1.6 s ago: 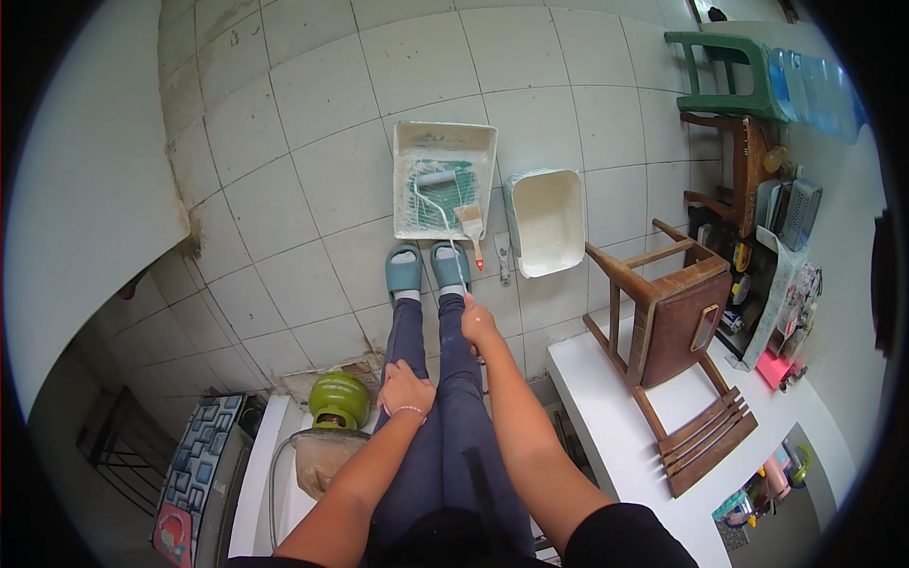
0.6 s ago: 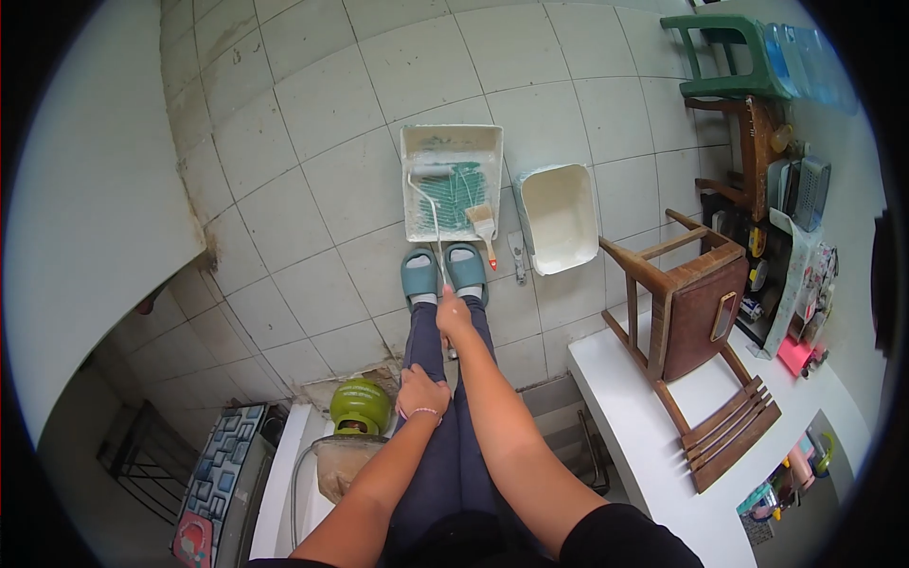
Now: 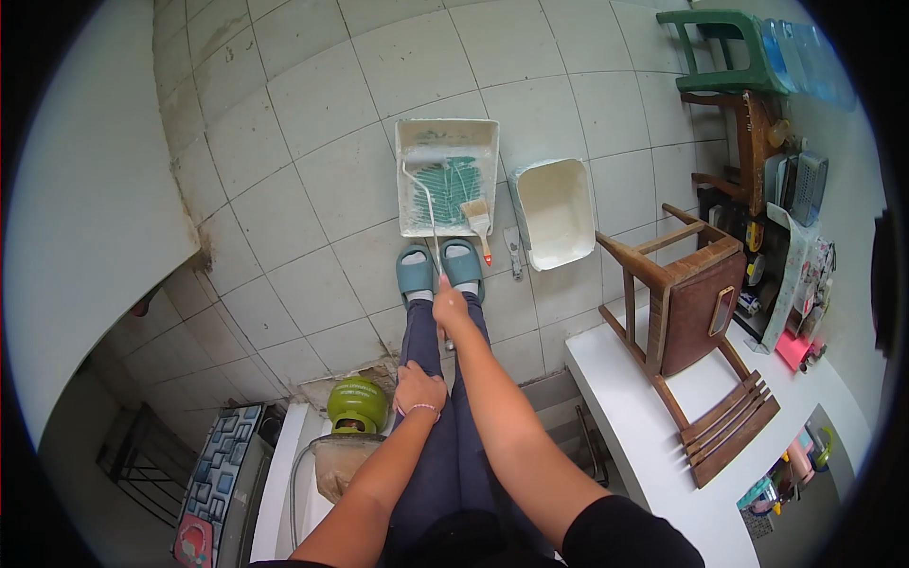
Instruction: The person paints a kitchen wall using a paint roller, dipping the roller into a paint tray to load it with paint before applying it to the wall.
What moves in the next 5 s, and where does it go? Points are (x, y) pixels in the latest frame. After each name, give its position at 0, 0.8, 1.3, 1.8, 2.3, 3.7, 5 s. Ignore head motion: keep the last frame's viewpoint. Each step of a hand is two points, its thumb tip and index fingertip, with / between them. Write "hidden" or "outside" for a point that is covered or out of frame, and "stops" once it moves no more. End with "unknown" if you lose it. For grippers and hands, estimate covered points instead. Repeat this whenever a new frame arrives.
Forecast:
long-handled paint roller: (433, 227) (451, 243) (461, 285) (455, 252) (490, 262) (449, 262) (549, 529)
left hand: (434, 378)/(413, 373) (427, 374)/(410, 371) (426, 376)/(410, 372) (427, 379)/(410, 374) (429, 377)/(412, 374) (434, 370)/(416, 366) (474, 421)/(469, 406)
right hand: (445, 277)/(437, 309) (455, 289)/(442, 322) (470, 334)/(463, 363) (465, 305)/(456, 335) (503, 305)/(496, 337) (463, 318)/(459, 339) (535, 528)/(526, 539)

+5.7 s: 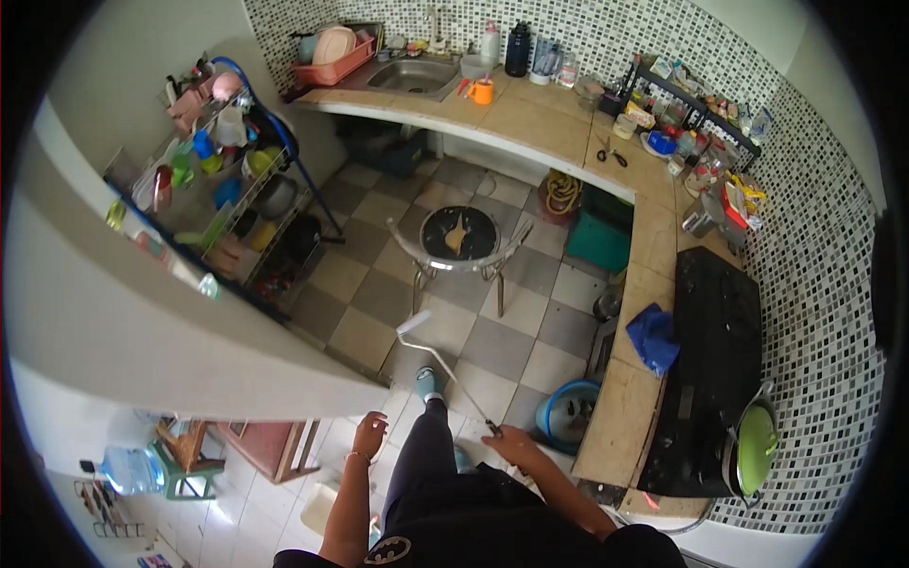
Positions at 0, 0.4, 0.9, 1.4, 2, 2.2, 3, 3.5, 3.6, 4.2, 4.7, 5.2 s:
long-handled paint roller: (450, 373) (394, 212) (381, 116) (384, 69) (394, 85) (384, 76) (379, 76) (371, 75) (372, 75) (374, 80) (374, 82) (411, 82)
left hand: (382, 423)/(384, 418) (373, 321)/(378, 319) (335, 252)/(338, 252) (316, 186)/(317, 186) (390, 70)/(397, 76) (384, 75)/(379, 84) (373, 82)/(367, 89) (367, 81)/(361, 88) (367, 82)/(361, 89) (363, 88)/(356, 93) (361, 88)/(354, 95) (396, 87)/(388, 93)
right hand: (482, 439)/(499, 439) (433, 296)/(448, 303) (408, 168)/(405, 185) (394, 108)/(394, 122) (385, 114)/(389, 125) (371, 125)/(375, 137) (362, 217)/(370, 218) (384, 253)/(389, 263) (387, 253)/(385, 265) (372, 239)/(384, 262) (376, 216)/(371, 230) (391, 231)/(414, 258)

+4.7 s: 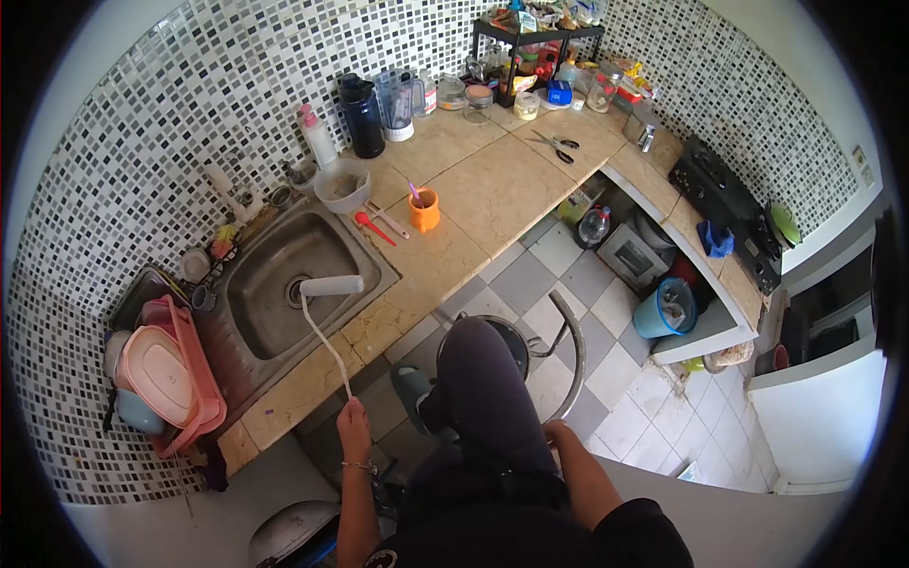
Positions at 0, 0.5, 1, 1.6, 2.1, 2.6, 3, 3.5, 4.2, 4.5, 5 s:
long-handled paint roller: (342, 369) (380, 306) (382, 111) outside outside outside outside outside outside outside outside
left hand: (351, 398)/(361, 416) (384, 337)/(391, 356) (398, 128)/(413, 148) outside outside outside outside outside outside outside outside
right hand: (529, 430)/(537, 438) (545, 416)/(576, 399) (564, 372)/(574, 368) (434, 49)/(419, 76) (319, 12)/(320, 34) (322, 12)/(326, 38) outside outside outside outside/(245, 32) outside/(259, 24)

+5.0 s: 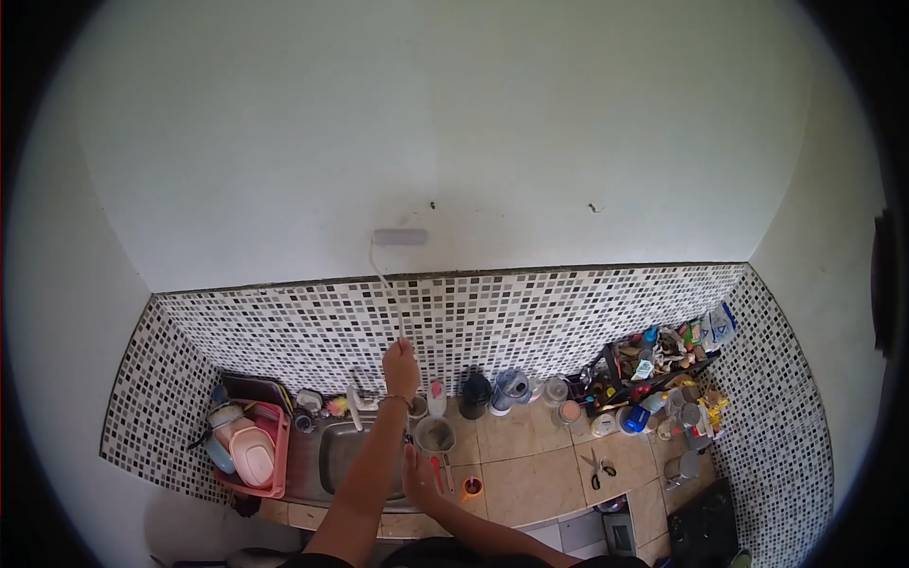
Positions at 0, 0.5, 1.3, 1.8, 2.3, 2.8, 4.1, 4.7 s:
long-handled paint roller: (401, 329) (420, 301) (429, 244) (426, 293) (435, 266) (401, 205) (408, 265) (395, 305)
left hand: (405, 338)/(411, 354) (425, 308)/(428, 329) (433, 240)/(442, 266) (429, 282)/(438, 305) (430, 239)/(443, 263) (398, 169)/(415, 196) (416, 265)/(417, 280) (402, 313)/(398, 321)
right hand: (408, 446)/(404, 461) (433, 428)/(426, 451) (452, 387)/(443, 418) (434, 425)/(432, 461) (446, 400)/(443, 446) (429, 340)/(429, 393) (430, 398)/(427, 434) (406, 423)/(401, 451)

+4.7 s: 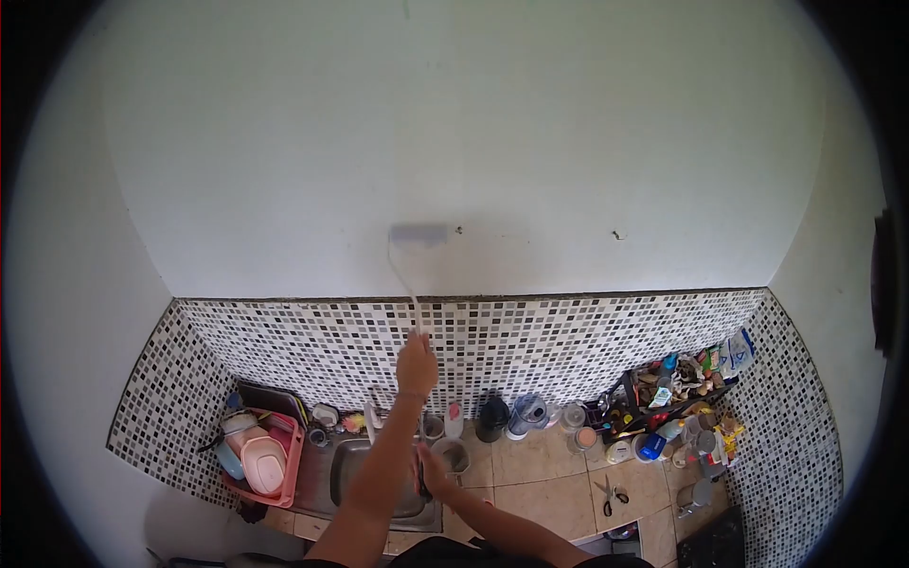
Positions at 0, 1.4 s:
long-handled paint roller: (419, 327) (422, 363)
left hand: (425, 335)/(421, 342) (428, 368)/(427, 375)
right hand: (423, 443)/(417, 470) (428, 464)/(421, 490)

